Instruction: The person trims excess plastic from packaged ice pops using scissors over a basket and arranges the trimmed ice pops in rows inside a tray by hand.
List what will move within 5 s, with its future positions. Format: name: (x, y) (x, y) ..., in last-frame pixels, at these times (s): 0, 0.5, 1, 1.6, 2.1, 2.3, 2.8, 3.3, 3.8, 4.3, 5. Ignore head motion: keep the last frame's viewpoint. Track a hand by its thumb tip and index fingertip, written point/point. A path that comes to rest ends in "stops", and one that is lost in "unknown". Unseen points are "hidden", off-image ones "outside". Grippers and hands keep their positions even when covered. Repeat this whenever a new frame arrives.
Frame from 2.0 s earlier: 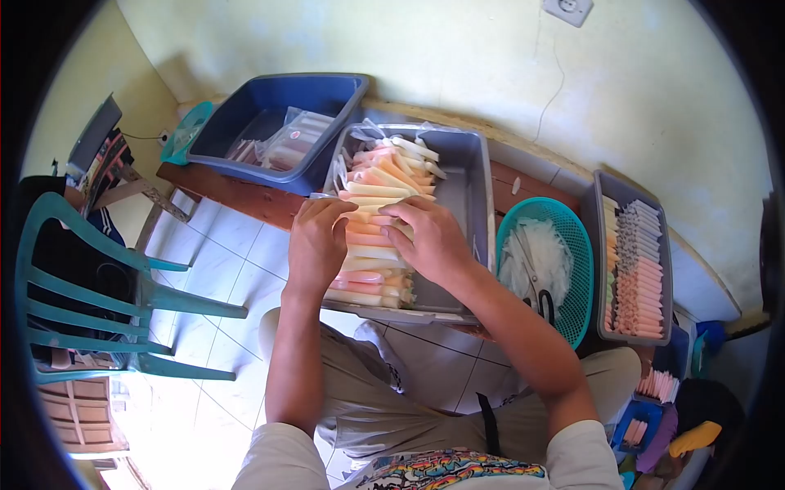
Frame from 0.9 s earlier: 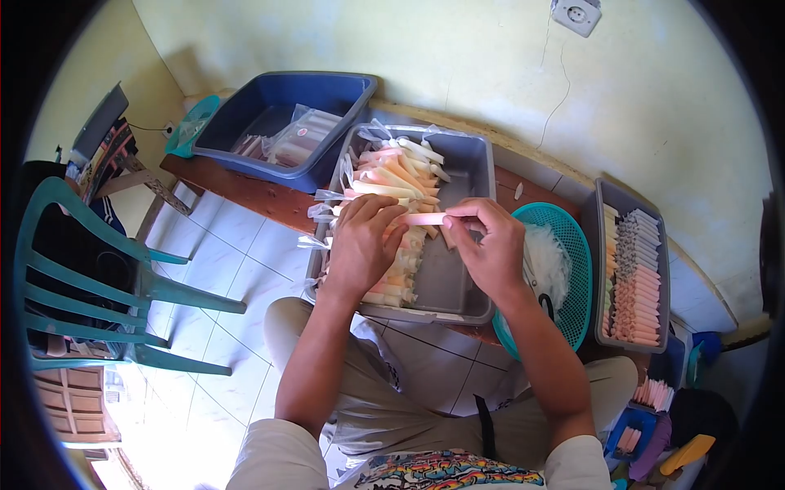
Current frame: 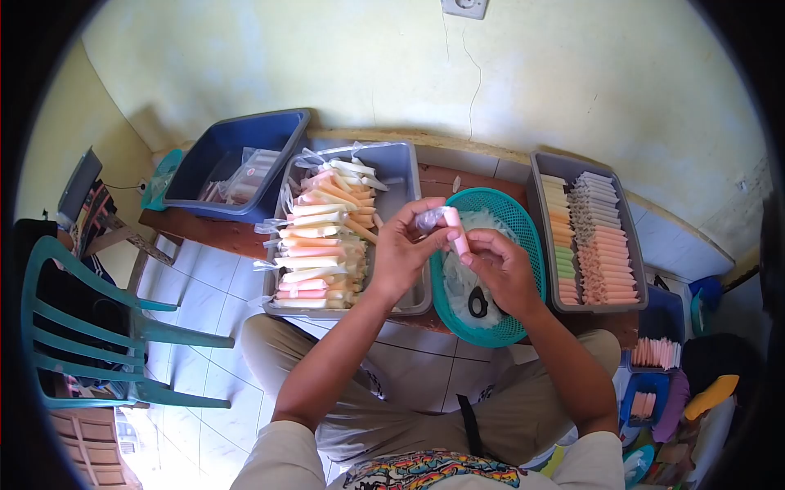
pink ice pop: (456, 232) (478, 229) (464, 227) (467, 235) (441, 210) (431, 211) (454, 228) (454, 229) (455, 230) (452, 230) (459, 226)
black-handled scissors: (477, 283) (477, 283) (477, 283) (480, 274) (498, 258) (496, 257) (493, 259) (492, 260) (492, 261) (487, 262) (478, 267)
left hand: (451, 233)/(445, 204) (478, 233)/(477, 216) (464, 233)/(463, 216) (468, 242)/(469, 224) (442, 217)/(442, 195) (428, 218)/(436, 195) (443, 234)/(462, 216) (447, 232)/(462, 219) (445, 233)/(462, 220) (442, 231)/(458, 218) (452, 235)/(462, 209)
right hand: (463, 256)/(463, 236) (483, 259)/(488, 238) (482, 275)/(485, 252) (480, 304)/(489, 263) (485, 298)/(496, 246) (488, 304)/(497, 243) (489, 309)/(492, 244) (485, 307)/(491, 244) (481, 304)/(491, 243) (476, 303)/(489, 245) (484, 300)/(483, 260)

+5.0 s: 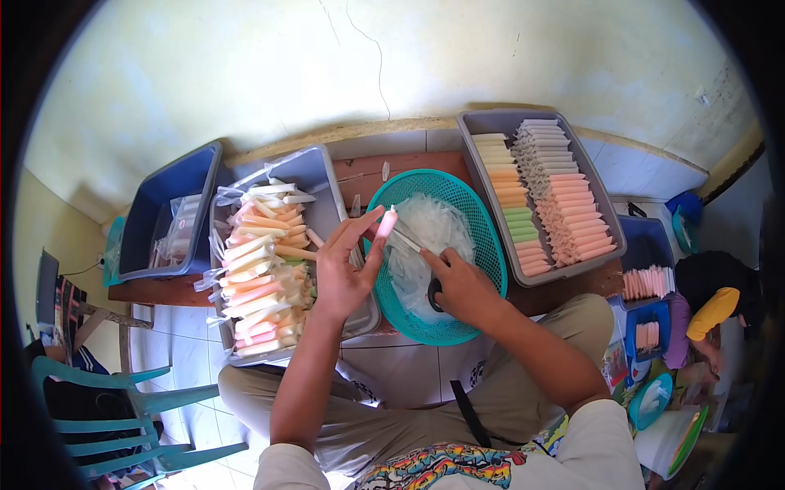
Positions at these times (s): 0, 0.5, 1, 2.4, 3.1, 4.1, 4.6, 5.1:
pink ice pop: (383, 232) (395, 233) (516, 206) (537, 262) stops
left hand: (378, 243)/(379, 212) (389, 248)/(391, 218) (503, 211)/(491, 188) (516, 261)/(513, 265) (512, 264)/(510, 267) (524, 224)/(533, 214) (505, 211)/(511, 196) (437, 227)/(439, 211)
right hand: (441, 292)/(427, 250) (438, 298)/(430, 258) (524, 231)/(526, 206) (553, 263)/(539, 262) (553, 259)/(539, 259) (555, 227)/(550, 212) (546, 210)/(545, 184) (485, 227)/(483, 197)

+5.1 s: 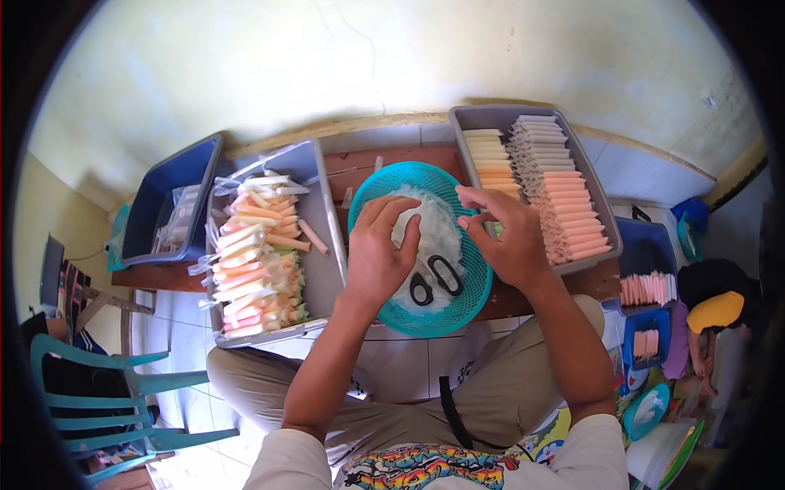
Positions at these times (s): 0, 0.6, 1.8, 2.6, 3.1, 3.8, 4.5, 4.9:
pale orange ice pop: hidden hidden (243, 207) (237, 200) (280, 208) (336, 235) stops
left hand: (414, 218)/(415, 203) (294, 236)/(290, 221) (234, 214)/(233, 208) (225, 204)/(218, 195) (280, 222)/(273, 194) (337, 250)/(338, 219) (336, 250)/(337, 223) (332, 246)/(330, 222)
right hand: (462, 220)/(460, 190) (326, 243)/(315, 210) (253, 213)/(254, 204) (241, 203)/(246, 192) (284, 211)/(284, 196) (368, 197)/(360, 198) (383, 198)/(375, 195) (386, 256)/(393, 218)

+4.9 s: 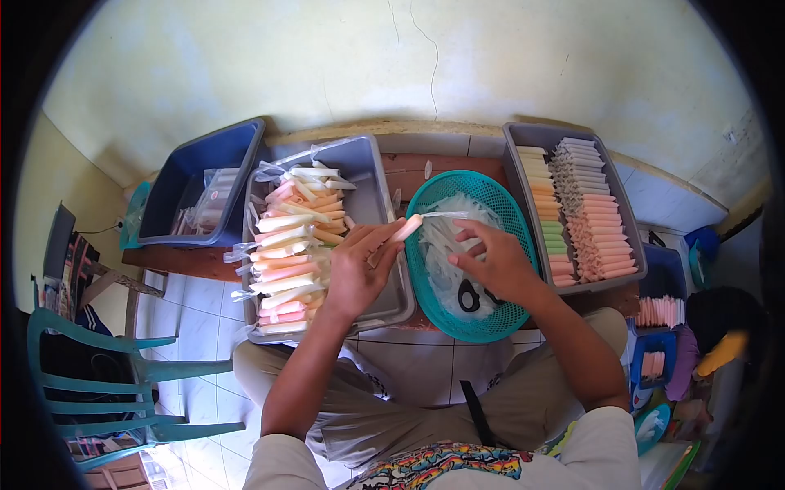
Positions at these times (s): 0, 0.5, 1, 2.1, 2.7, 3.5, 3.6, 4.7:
black-handled scissors: (466, 272) (467, 267) (467, 265) (452, 260) (453, 260) (460, 256) (464, 252) (464, 260)
left hand: (398, 246)/(401, 222) (404, 247)/(406, 222) (401, 247)/(403, 222) (394, 241)/(397, 218) (401, 250)/(408, 225) (398, 250)/(405, 225) (397, 249)/(404, 225) (401, 241)/(401, 201)
right hand: (451, 261)/(456, 224) (459, 295)/(469, 253) (473, 290)/(472, 251) (451, 310)/(448, 243) (446, 307)/(450, 241) (449, 299)/(459, 239) (452, 293)/(464, 236) (470, 283)/(470, 248)

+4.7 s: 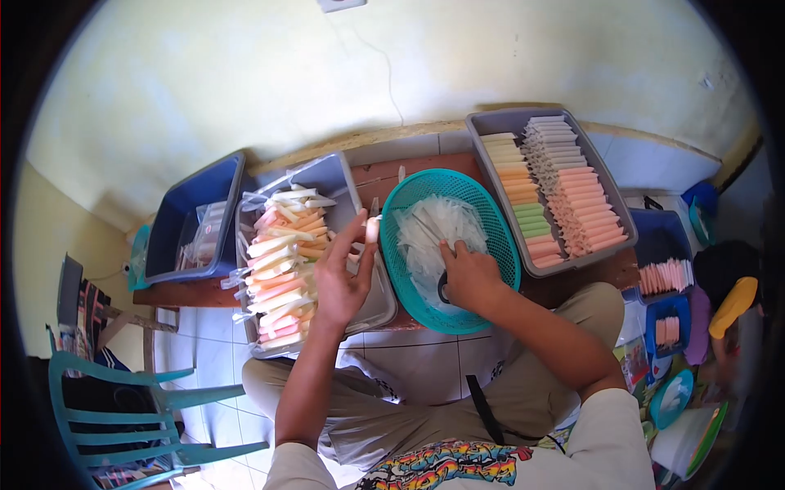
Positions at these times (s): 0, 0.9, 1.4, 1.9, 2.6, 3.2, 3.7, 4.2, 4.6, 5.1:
pale orange ice pop: (372, 233) (526, 154) (518, 172) stops
left hand: (371, 247)/(361, 210) (507, 154)/(501, 148) (504, 170)/(504, 170) (507, 175)/(502, 178) (505, 178)/(499, 181) (509, 172)/(507, 170) (489, 181)/(487, 166) (399, 241)/(396, 229) (332, 261)/(326, 250) (275, 222)/(274, 214)
right hand: (453, 277)/(448, 244) (540, 161)/(537, 148) (531, 168)/(525, 170) (528, 169)/(526, 173) (531, 166)/(529, 169) (537, 163)/(532, 157) (518, 182)/(518, 164) (441, 252)/(437, 228) (374, 273)/(364, 249) (310, 231)/(299, 212)

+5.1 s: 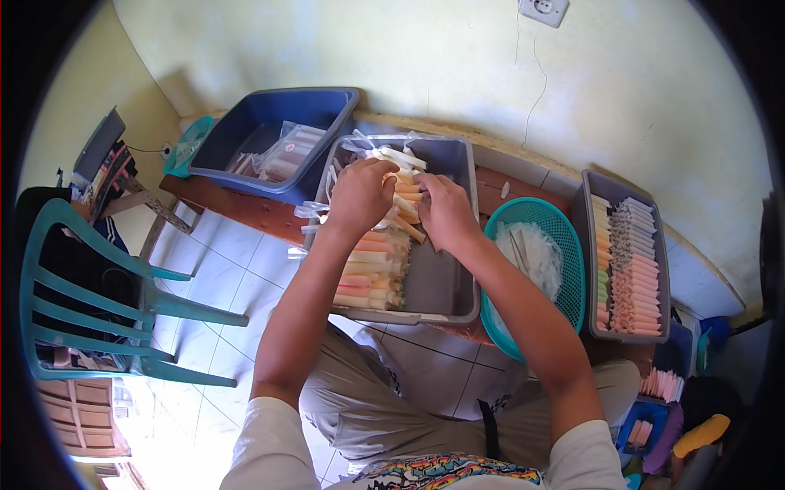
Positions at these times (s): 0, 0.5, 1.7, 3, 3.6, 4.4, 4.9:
peach ice pop: hidden hidden (402, 190) (495, 222) (577, 248) (586, 248) (558, 246)
left hand: (391, 176)/(393, 167) (390, 186)/(390, 186) (390, 187)/(385, 189) (489, 211)/(485, 187) (572, 255)/(577, 239) (582, 256)/(590, 240) (547, 259)/(554, 239)
right hand: (419, 202)/(418, 178) (417, 202)/(417, 191) (417, 189)/(413, 182) (496, 240)/(498, 218) (592, 247)/(586, 232) (616, 234)/(608, 236) (598, 234)/(590, 232)

